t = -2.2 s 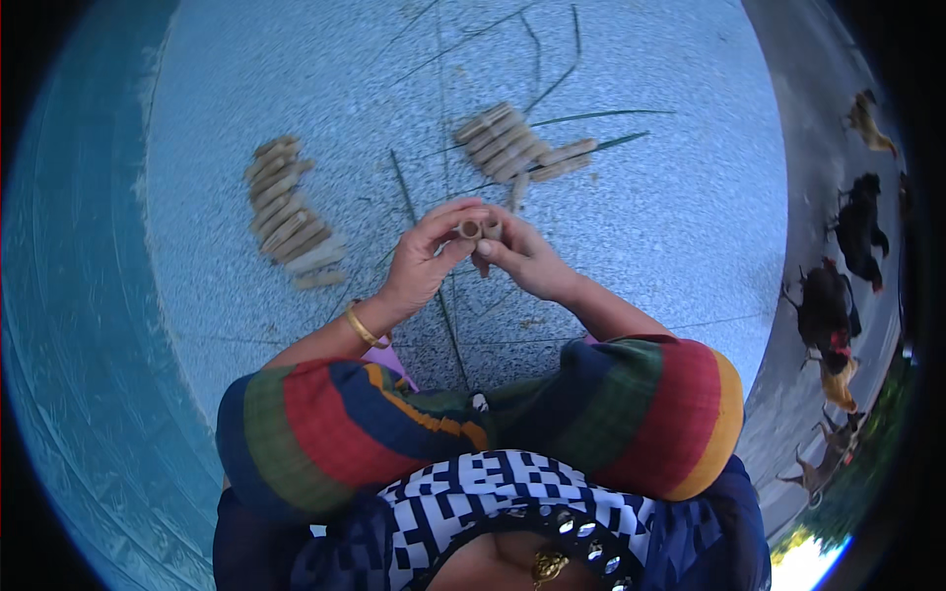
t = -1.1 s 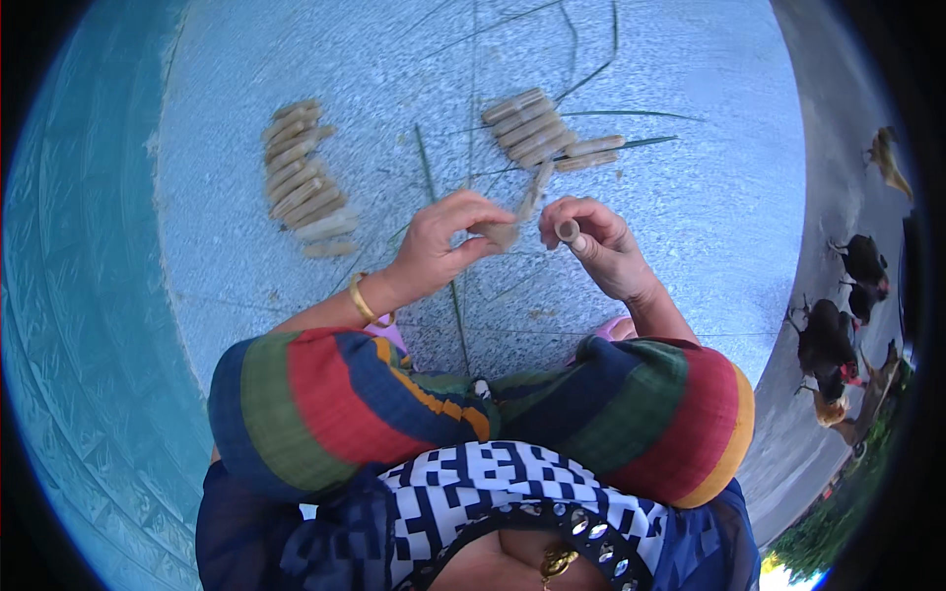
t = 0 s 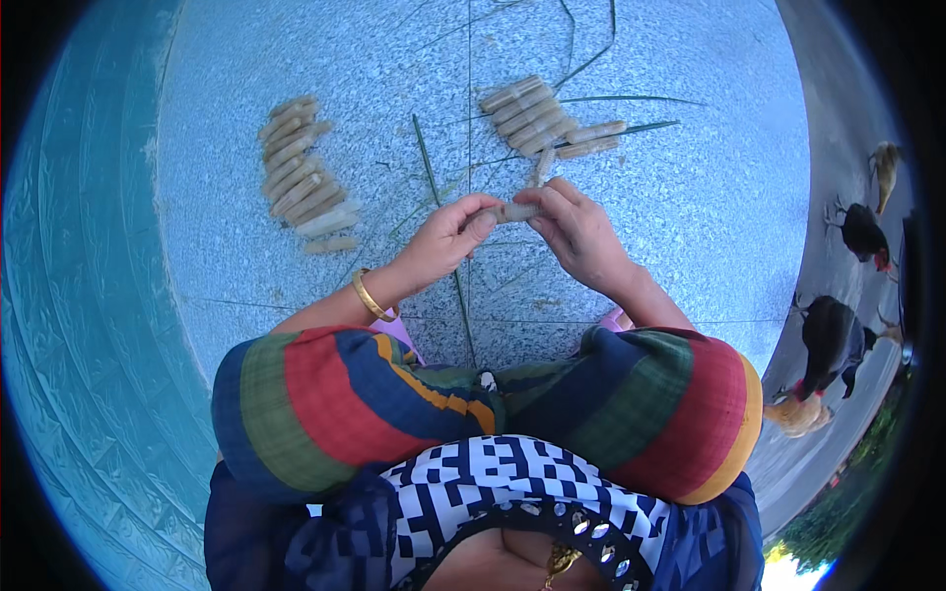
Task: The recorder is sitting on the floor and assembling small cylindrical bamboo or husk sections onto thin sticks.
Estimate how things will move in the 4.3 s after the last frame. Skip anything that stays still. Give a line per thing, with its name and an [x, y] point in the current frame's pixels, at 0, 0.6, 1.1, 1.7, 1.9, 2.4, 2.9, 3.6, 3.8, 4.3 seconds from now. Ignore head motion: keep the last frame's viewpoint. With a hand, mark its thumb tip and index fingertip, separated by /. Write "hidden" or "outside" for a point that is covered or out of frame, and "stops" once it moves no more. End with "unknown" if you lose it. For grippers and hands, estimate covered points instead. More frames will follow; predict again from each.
translucent brownish tube: [511, 213] [472, 280] [333, 249] stops
translucent brownish tube: [596, 131] [596, 131] [598, 131] [591, 136] [545, 175] [572, 204] [436, 221] [500, 203] [504, 201] [507, 221]
left hand: [494, 218]/[506, 210] [492, 268]/[491, 292] [332, 258]/[333, 239] [345, 232]/[353, 199] [505, 199]/[541, 166] [508, 207]/[498, 239] [472, 211]/[478, 230] [497, 221]/[498, 194] [497, 218]/[494, 193] [505, 237]/[498, 217]
right hand: [537, 221]/[525, 199] [510, 287]/[504, 269] [623, 153]/[615, 135] [618, 151]/[611, 141] [562, 194]/[548, 193] [564, 220]/[564, 197] [784, 267]/[785, 276] [520, 214]/[520, 193] [527, 212]/[525, 186] [524, 234]/[526, 214]

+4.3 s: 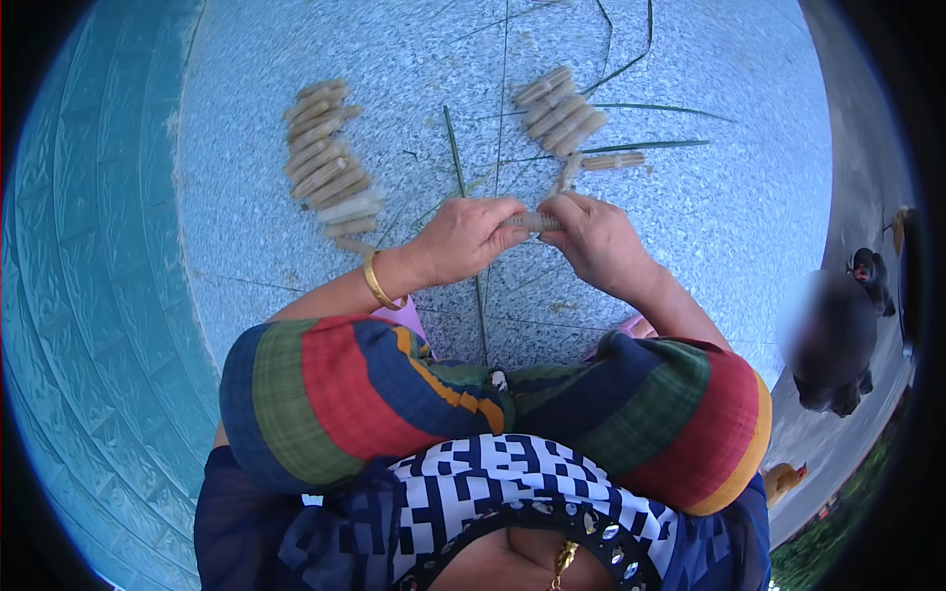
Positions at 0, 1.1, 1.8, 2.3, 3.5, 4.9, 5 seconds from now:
translucent brownish tube: [532, 222] [285, 144] hidden hidden hidden hidden hidden
translucent brownish tube: [542, 84] [542, 84] [515, 150] [502, 191] [488, 196] [483, 207] [480, 209]
left hand: [529, 237]/[523, 217] [301, 147]/[295, 122] [498, 164]/[523, 119] [500, 208]/[487, 193] [490, 213]/[522, 199] [505, 230]/[513, 194] [505, 232]/[512, 195]
right hand: [548, 236]/[552, 217] [626, 129]/[612, 116] [513, 162]/[515, 154] [528, 199]/[533, 186] [541, 158]/[552, 145] [556, 214]/[554, 180] [545, 221]/[543, 183]

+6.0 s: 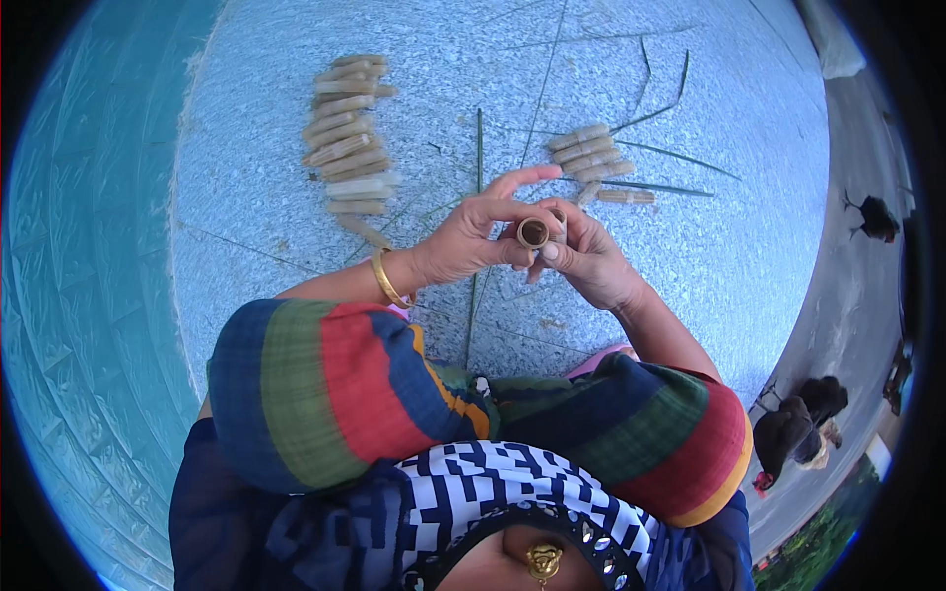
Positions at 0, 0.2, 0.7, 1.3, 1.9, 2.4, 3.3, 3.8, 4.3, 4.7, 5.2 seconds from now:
translucent brownish tube: [532, 233] [511, 186] [535, 217] [508, 280] [360, 212] stops
translucent brownish tube: [578, 137] [578, 137] [578, 137] [578, 137] [578, 137] [546, 155] [534, 212] [513, 218] [484, 247] [544, 235] [537, 262]
left hand: [533, 262]/[556, 227] [521, 212]/[532, 184] [530, 234]/[533, 204] [520, 272]/[511, 291] [346, 231]/[351, 206] [473, 193]/[503, 166] [511, 222]/[536, 225] [522, 226]/[533, 220] [522, 245]/[527, 250] [545, 245]/[549, 236] [530, 264]/[518, 259]
right hand: [547, 245]/[524, 214] [549, 235]/[552, 206] [552, 234]/[555, 212] [526, 298]/[534, 283] [632, 158]/[621, 144] [560, 170]/[562, 176] [547, 221]/[551, 211] [708, 235]/[701, 217] [726, 337]/[728, 339] [585, 255]/[585, 226] [550, 276]/[553, 254]

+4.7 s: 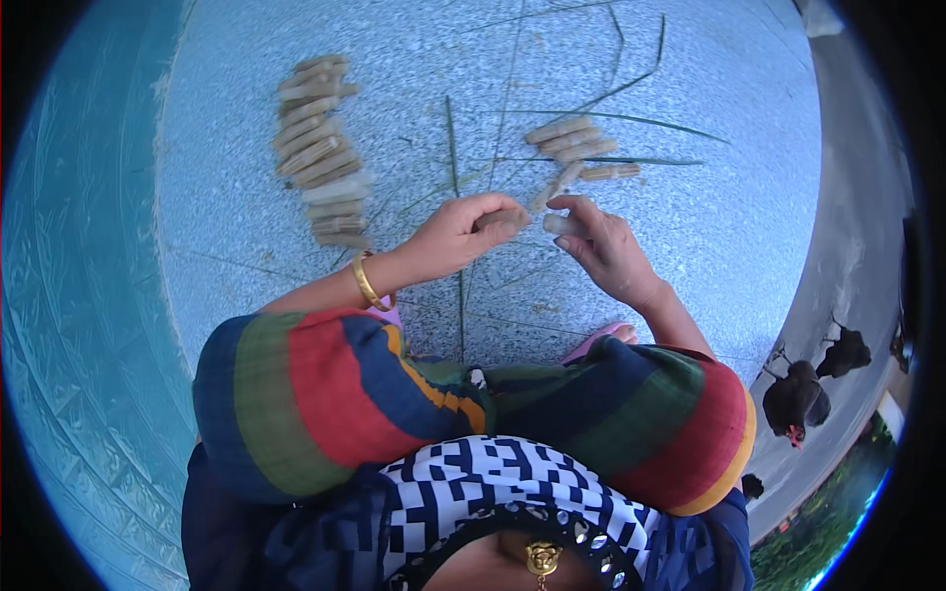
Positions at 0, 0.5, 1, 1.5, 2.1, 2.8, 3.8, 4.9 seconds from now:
translucent brownish tube: [517, 220] [513, 249] [461, 259] [331, 191] hidden hidden hidden hidden
translucent brownish tube: [556, 186] [556, 186] [556, 186] [544, 190] [492, 239] [460, 231] [484, 224] [466, 258]
left hand: [518, 231]/[523, 220] [505, 252]/[493, 248] [434, 273]/[435, 262] [338, 226]/[332, 193] [490, 256]/[465, 243] [464, 234]/[467, 250] [485, 240]/[482, 226] [461, 270]/[467, 258]
right hand: [562, 237]/[559, 206] [528, 262]/[528, 240] [503, 276]/[498, 247] [564, 192]/[557, 185] [512, 245]/[514, 233] [841, 288]/[839, 266] [513, 241]/[506, 218] [484, 272]/[496, 259]

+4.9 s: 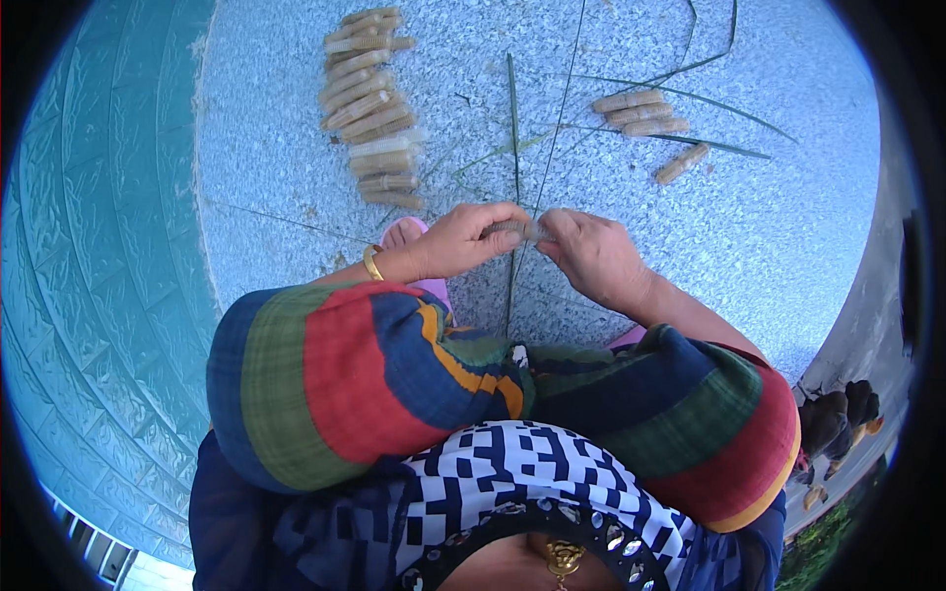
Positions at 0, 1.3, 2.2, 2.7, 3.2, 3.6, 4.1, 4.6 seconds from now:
translucent brownish tube: [529, 229] [359, 147] hidden hidden hidden hidden hidden hidden
translucent brownish tube: [681, 163] [673, 159] [554, 218] [493, 215] [491, 206] [509, 208] [539, 200] [521, 218]
left hand: [520, 241]/[526, 228] [354, 158]/[356, 134] [552, 225]/[529, 227] [500, 227]/[516, 224] [494, 238]/[516, 200] [508, 236]/[529, 205] [534, 210]/[536, 200] [528, 222]/[526, 220]
right hand: [544, 246]/[559, 234] [706, 164]/[695, 144] [568, 228]/[575, 213] [729, 216]/[727, 191] [779, 276]/[780, 265] [613, 231]/[610, 209] [563, 217]/[568, 191] [539, 233]/[548, 213]

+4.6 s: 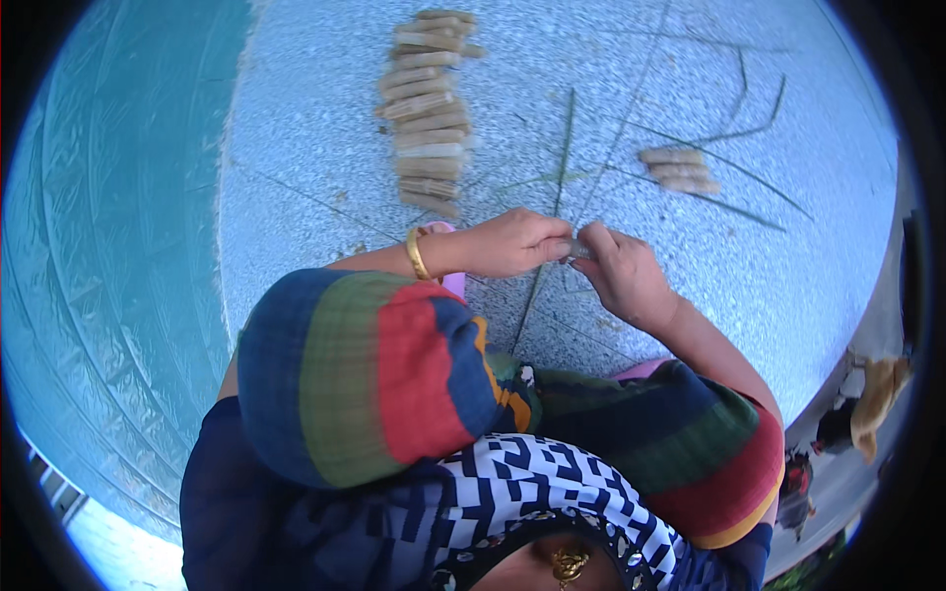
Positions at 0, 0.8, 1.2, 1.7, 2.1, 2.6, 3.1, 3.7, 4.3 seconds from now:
translucent brownish tube: [575, 248] [418, 128] hidden hidden hidden hidden hidden hidden hidden
translucent brownish tube: [670, 155] [671, 155] [627, 167] [579, 248] [598, 227] [561, 231] [580, 230] [595, 245] [560, 289]
left hand: [565, 251]/[561, 249] [416, 144]/[407, 112] [568, 188]/[602, 153] [577, 250]/[555, 265] [566, 229]/[578, 247] [568, 232]/[576, 243] [582, 232]/[587, 237] [585, 252]/[577, 244] [550, 297]/[556, 291]
right hand: [573, 263]/[586, 247] [697, 162]/[689, 151] [644, 182]/[644, 178] [593, 265]/[602, 254] [596, 245]/[601, 223] [886, 364]/[888, 348] [675, 257]/[671, 232] [601, 263]/[613, 249] [568, 305]/[576, 289]

